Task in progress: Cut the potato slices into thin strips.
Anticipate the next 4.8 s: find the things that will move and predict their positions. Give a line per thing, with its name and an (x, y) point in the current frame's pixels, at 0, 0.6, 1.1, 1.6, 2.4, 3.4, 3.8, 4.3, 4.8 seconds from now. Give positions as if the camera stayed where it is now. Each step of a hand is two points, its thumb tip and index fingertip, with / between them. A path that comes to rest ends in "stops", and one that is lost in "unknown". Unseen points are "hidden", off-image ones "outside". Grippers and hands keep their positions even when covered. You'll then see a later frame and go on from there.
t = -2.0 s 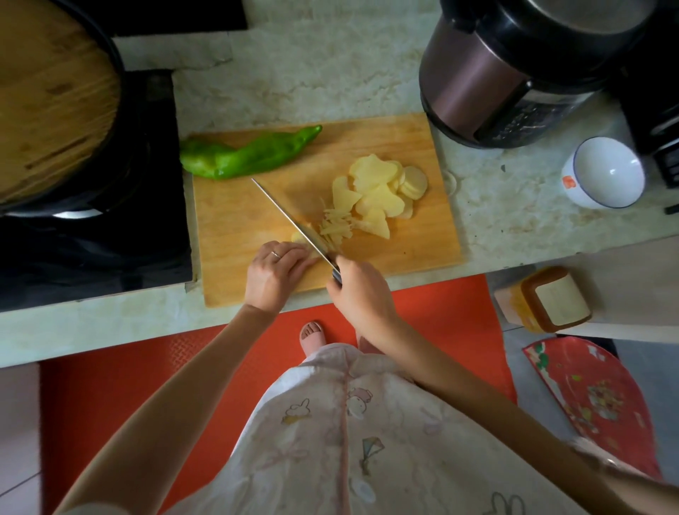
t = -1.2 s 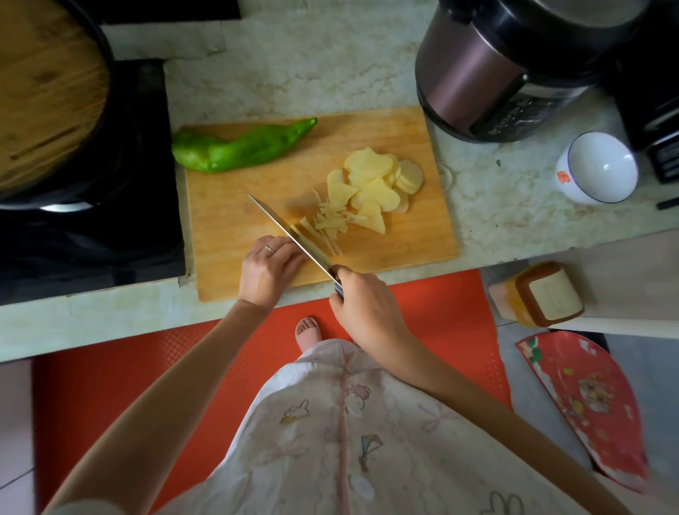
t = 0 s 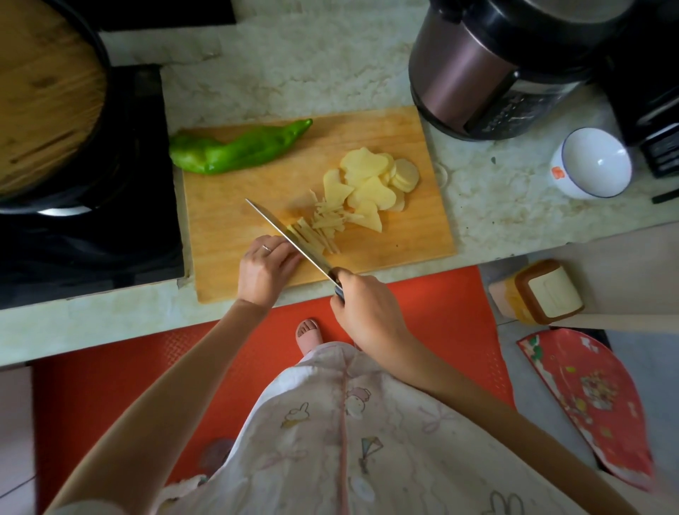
cleaver with black handle: (301, 246) (296, 235) (321, 222) (378, 228) (404, 245) (369, 198) (335, 226) (340, 219) (338, 219)
left hand: (297, 242)/(292, 246) (300, 244)/(294, 246) (294, 255)/(287, 248) (360, 234)/(357, 183) (334, 188)/(333, 192) (295, 195)/(282, 182) (305, 267)/(297, 224) (288, 258)/(284, 245) (293, 258)/(305, 241)
right hand: (334, 284)/(335, 280) (323, 269)/(327, 273) (368, 262)/(360, 229) (427, 245)/(414, 226) (466, 241)/(455, 233) (389, 244)/(392, 229) (359, 267)/(356, 253) (367, 265)/(369, 264) (365, 267)/(363, 257)

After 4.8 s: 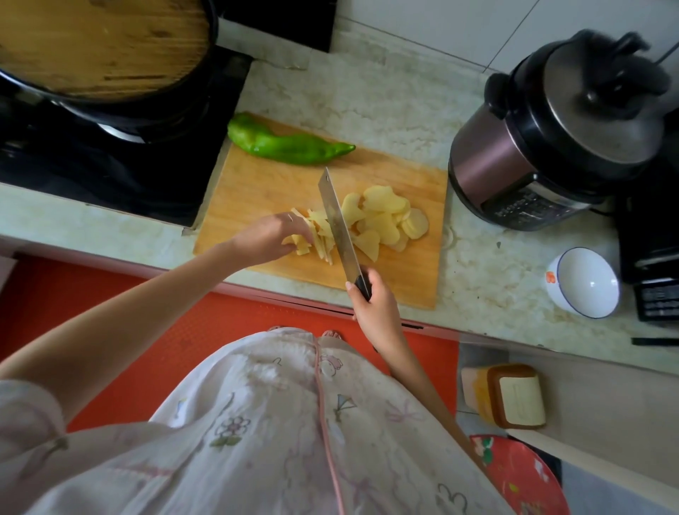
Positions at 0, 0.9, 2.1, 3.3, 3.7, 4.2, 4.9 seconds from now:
cleaver with black handle: (342, 233) (339, 235) (328, 228) (317, 242) (320, 238) (306, 239) (330, 235)
left hand: (290, 251)/(306, 241) (299, 253)/(308, 243) (305, 254)/(307, 244) (300, 245)/(300, 243) (300, 246)/(300, 243) (289, 248)/(288, 247) (293, 249)/(293, 233)
right hand: (346, 282)/(349, 274) (345, 282)/(350, 268) (337, 271)/(338, 264) (328, 273)/(334, 273) (337, 274)/(345, 280) (323, 282)/(328, 287) (338, 281)/(342, 292)

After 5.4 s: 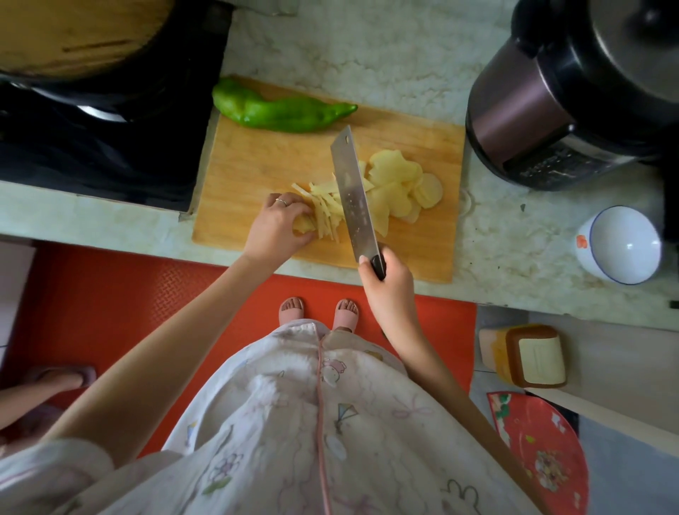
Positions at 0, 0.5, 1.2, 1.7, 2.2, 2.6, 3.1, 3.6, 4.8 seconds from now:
cleaver with black handle: (355, 206) (315, 215) (301, 216) (300, 215) (298, 214) (297, 212) (291, 199) stops
small stack of potato slices: (303, 222) (288, 218) (289, 220) (285, 213) stops
left hand: (311, 237)/(305, 215) (293, 240)/(280, 201) (291, 235)/(280, 209) (291, 216)/(278, 205) (289, 214)/(279, 212) (290, 214)/(281, 212) (284, 209)/(278, 215) (287, 217)/(278, 215) (288, 216)/(280, 214)
right hand: (364, 257)/(372, 272) (324, 262)/(336, 278) (316, 260)/(330, 275) (316, 260)/(328, 275) (313, 257)/(316, 260) (310, 259)/(315, 258) (310, 246)/(314, 255) (311, 251)/(315, 259) (308, 250)/(311, 254)

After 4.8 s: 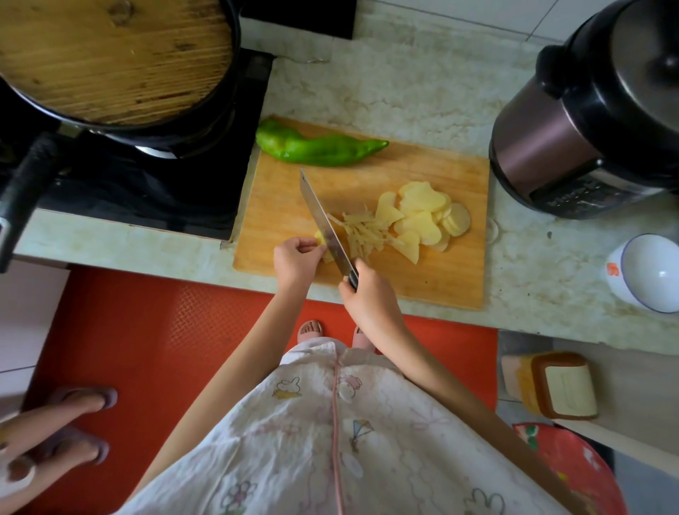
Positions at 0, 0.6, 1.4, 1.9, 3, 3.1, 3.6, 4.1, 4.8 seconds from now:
cleaver with black handle: (329, 231) (323, 226) (324, 232) (322, 212) (322, 232) (320, 231) (318, 230) (335, 217) (335, 226)
left hand: (323, 244)/(315, 243) (323, 247)/(314, 244) (320, 246)/(315, 244) (317, 241)/(312, 242) (320, 251)/(314, 246) (320, 250)/(314, 246) (322, 252)/(316, 249) (310, 250)/(305, 246) (331, 264)/(325, 249)
right hand: (346, 277)/(350, 282) (342, 275)/(346, 282) (341, 275)/(343, 278) (337, 259)/(342, 267) (341, 277)/(345, 284) (341, 277)/(345, 283) (336, 276)/(338, 278) (346, 262)/(350, 268) (347, 270)/(356, 283)

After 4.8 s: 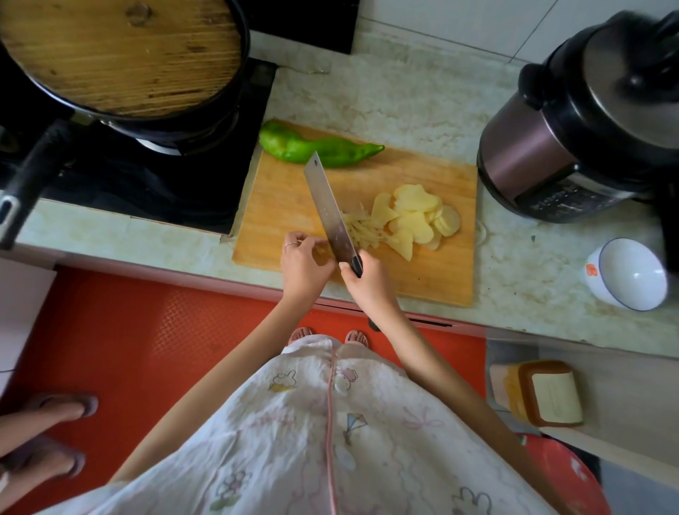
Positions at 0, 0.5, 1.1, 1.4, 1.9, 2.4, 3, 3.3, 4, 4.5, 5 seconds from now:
cleaver with black handle: (334, 219) (345, 213) (364, 215) (368, 214) (375, 213) (391, 205) (440, 195) (494, 199) (543, 232) (530, 212) (496, 202)
bunch of thin potato strips: (363, 228) (339, 239) (348, 237) (349, 237) (351, 237) (355, 235) (360, 229) (376, 220) stops
stack of round potato slices: (447, 220) (447, 220) (447, 220) (447, 220) (447, 220) (447, 220) (447, 220) (447, 220) (454, 220) (463, 178) (391, 193)
left hand: (329, 259)/(322, 244) (341, 262)/(331, 241) (337, 269)/(337, 249) (339, 267)/(332, 253) (322, 250)/(333, 249) (335, 265)/(331, 256) (366, 246)/(338, 224) (388, 243)/(365, 215) (445, 231)/(464, 208) (462, 169)/(457, 161) (392, 181)/(385, 171)
right hand: (345, 263)/(353, 273) (353, 256)/(366, 268) (372, 261)/(383, 275) (375, 261)/(389, 274) (382, 258)/(396, 273) (394, 250)/(404, 263) (436, 238)/(445, 255) (482, 245)/(484, 260) (520, 269)/(530, 284) (522, 257)/(515, 255) (488, 247)/(483, 248)

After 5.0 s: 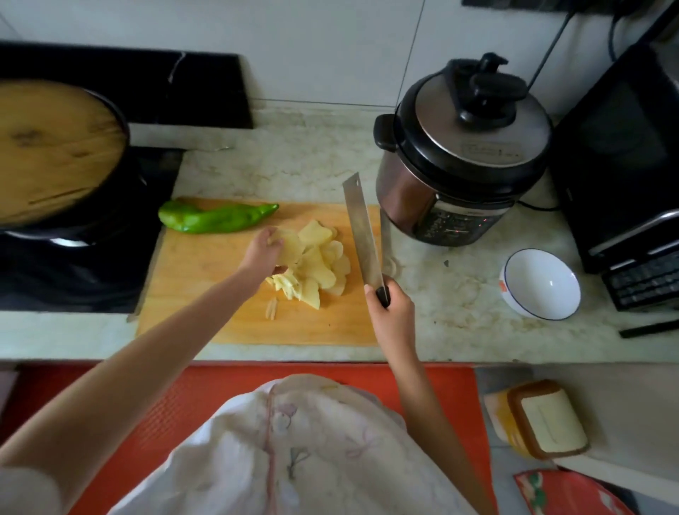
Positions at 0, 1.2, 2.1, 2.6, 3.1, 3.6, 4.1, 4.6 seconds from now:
cleaver with black handle: (366, 241) (375, 237) (243, 277) (222, 278) (225, 276) (218, 284) (233, 274) (242, 274)
stack of round potato slices: (286, 246) hidden (223, 300) (223, 301) (223, 297) (216, 301) (219, 299) (236, 297)
left hand: (280, 235)/(278, 227) (302, 215)/(301, 199) (226, 319)/(213, 281) (227, 313)/(211, 280) (235, 304)/(209, 278) (228, 313)/(196, 286) (234, 311)/(203, 278) (245, 312)/(237, 289)
right hand: (368, 285)/(366, 286) (379, 283)/(377, 280) (258, 309)/(278, 317) (238, 314)/(247, 322) (244, 309)/(256, 315) (246, 314)/(254, 317) (258, 306)/(271, 315) (263, 310)/(262, 291)

